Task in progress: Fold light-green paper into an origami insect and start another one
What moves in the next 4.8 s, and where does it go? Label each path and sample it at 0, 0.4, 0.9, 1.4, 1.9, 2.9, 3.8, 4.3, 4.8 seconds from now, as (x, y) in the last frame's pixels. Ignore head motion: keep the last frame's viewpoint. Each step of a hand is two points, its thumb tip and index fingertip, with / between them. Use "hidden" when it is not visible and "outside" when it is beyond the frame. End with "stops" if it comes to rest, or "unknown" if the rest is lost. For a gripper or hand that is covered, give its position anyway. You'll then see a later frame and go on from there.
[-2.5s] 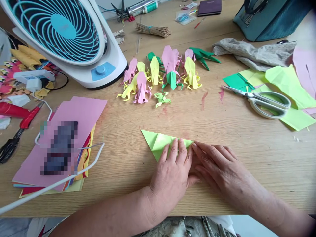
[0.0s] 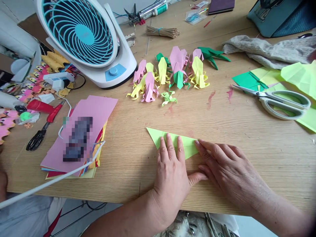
light-green folded paper triangle: (174, 144) (173, 144) (175, 148) (173, 148) (172, 147) (179, 146) (171, 152) (167, 149) (174, 131)
left hand: (206, 173)/(181, 139) (200, 173)/(182, 138) (186, 174)/(173, 141) (173, 172)/(164, 144) (167, 166)/(164, 144) (181, 160)/(170, 134) (157, 124)/(164, 117) (149, 120)/(157, 119) (138, 109)/(145, 107)
right hand: (200, 165)/(197, 144) (200, 164)/(196, 145) (197, 165)/(195, 143) (182, 166)/(189, 141) (183, 166)/(186, 141) (195, 164)/(200, 140) (185, 160)/(178, 143) (181, 157)/(177, 143) (189, 125)/(187, 128)

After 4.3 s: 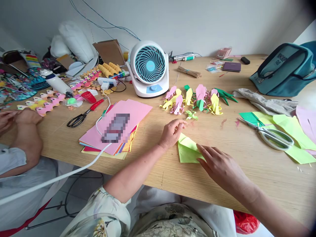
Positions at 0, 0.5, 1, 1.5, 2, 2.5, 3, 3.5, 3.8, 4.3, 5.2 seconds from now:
light-green folded paper triangle: (189, 149) (197, 137) (211, 123) (213, 128) (206, 124) (208, 128) (207, 130) (209, 126) stops
left hand: (184, 124)/(187, 125) (178, 115)/(180, 115) (193, 122)/(198, 122) (201, 133)/(199, 132) (198, 132)/(195, 132) (196, 133)/(194, 134) (198, 133)/(192, 136) (195, 129)/(188, 133) (194, 128)/(187, 132) (193, 127)/(185, 132) (190, 124)/(187, 127)
right hand: (200, 157)/(198, 147) (210, 134)/(208, 137) (206, 130)/(206, 127) (204, 129)/(203, 126) (228, 119)/(211, 123) (210, 133)/(205, 132) (208, 135)/(204, 136) (212, 129)/(207, 132) (215, 125)/(212, 131) (215, 125)/(214, 130) (213, 126)/(210, 125)

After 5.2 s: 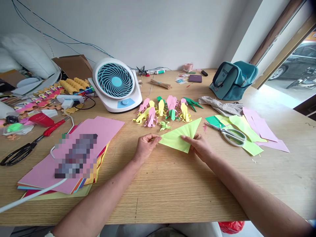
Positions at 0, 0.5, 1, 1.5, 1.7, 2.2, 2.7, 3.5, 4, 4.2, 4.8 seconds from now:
light-green folded paper triangle: (180, 137) (181, 136) (182, 135) (182, 133) (182, 133) (184, 132) (181, 134) (173, 151) (174, 156) (175, 156) (169, 144)
left hand: (162, 137)/(160, 140) (159, 134)/(159, 138) (158, 134)/(159, 138) (150, 129)/(155, 133) (155, 132)/(155, 136) (150, 130)/(150, 136) (156, 133)/(153, 137) (169, 152)/(158, 155) (171, 155)/(159, 157) (172, 156)/(160, 158) (167, 146)/(162, 149)
right hand: (182, 137)/(180, 135) (183, 135)/(181, 134) (184, 135)/(182, 132) (185, 133)/(185, 130) (185, 134)/(184, 130) (187, 132)/(186, 129) (184, 134)/(183, 133) (173, 153)/(172, 152) (180, 140)/(183, 141) (180, 140)/(182, 143) (176, 149)/(182, 150)

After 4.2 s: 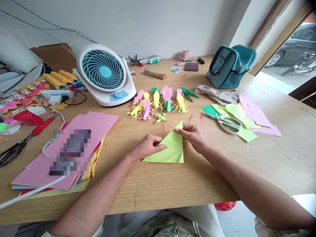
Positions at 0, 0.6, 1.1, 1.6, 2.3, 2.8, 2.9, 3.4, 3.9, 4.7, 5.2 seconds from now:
light-green folded paper triangle: (171, 147) (165, 136) (165, 138) (164, 138) (164, 138) (161, 128) (164, 131) (166, 141) (166, 141) (169, 139) (167, 141)
left hand: (168, 147)/(157, 150) (163, 138)/(158, 141) (163, 138)/(161, 141) (162, 137)/(159, 142) (162, 138)/(159, 141) (158, 132)/(152, 137) (159, 134)/(152, 139) (154, 132)/(159, 131) (154, 132)/(159, 131) (164, 138)/(164, 136) (164, 137)/(162, 136)
right hand: (175, 131)/(178, 134) (171, 140)/(178, 141) (174, 133)/(178, 140) (174, 134)/(177, 138) (171, 142)/(179, 144) (174, 135)/(175, 138) (172, 139)/(174, 141) (176, 130)/(175, 130) (180, 131)/(173, 128) (171, 138)/(169, 134) (170, 140)/(170, 134)

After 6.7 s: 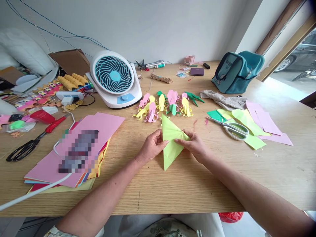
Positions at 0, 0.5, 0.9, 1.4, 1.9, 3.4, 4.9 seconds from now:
left hand: (170, 141)/(169, 138) (165, 137)/(165, 133) (163, 135)/(162, 134) (163, 134)/(162, 133) (161, 135)/(161, 135) (164, 134)/(160, 128) (167, 135)/(164, 131)
right hand: (175, 140)/(177, 139) (180, 135)/(183, 135) (180, 133)/(183, 135) (182, 132)/(185, 133) (182, 132)/(185, 132) (181, 130)/(182, 136) (183, 130)/(183, 133)

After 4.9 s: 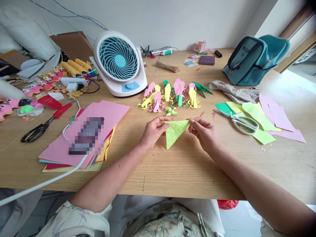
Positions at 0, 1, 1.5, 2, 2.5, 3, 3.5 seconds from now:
left hand: (173, 126)/(169, 121) (170, 131)/(170, 123) (170, 135)/(175, 137) (171, 146)/(177, 140) (173, 157)/(178, 140) (170, 152)/(175, 143) (169, 150)/(174, 141)
right hand: (189, 121)/(189, 124) (185, 124)/(187, 128) (187, 128)/(187, 130) stops

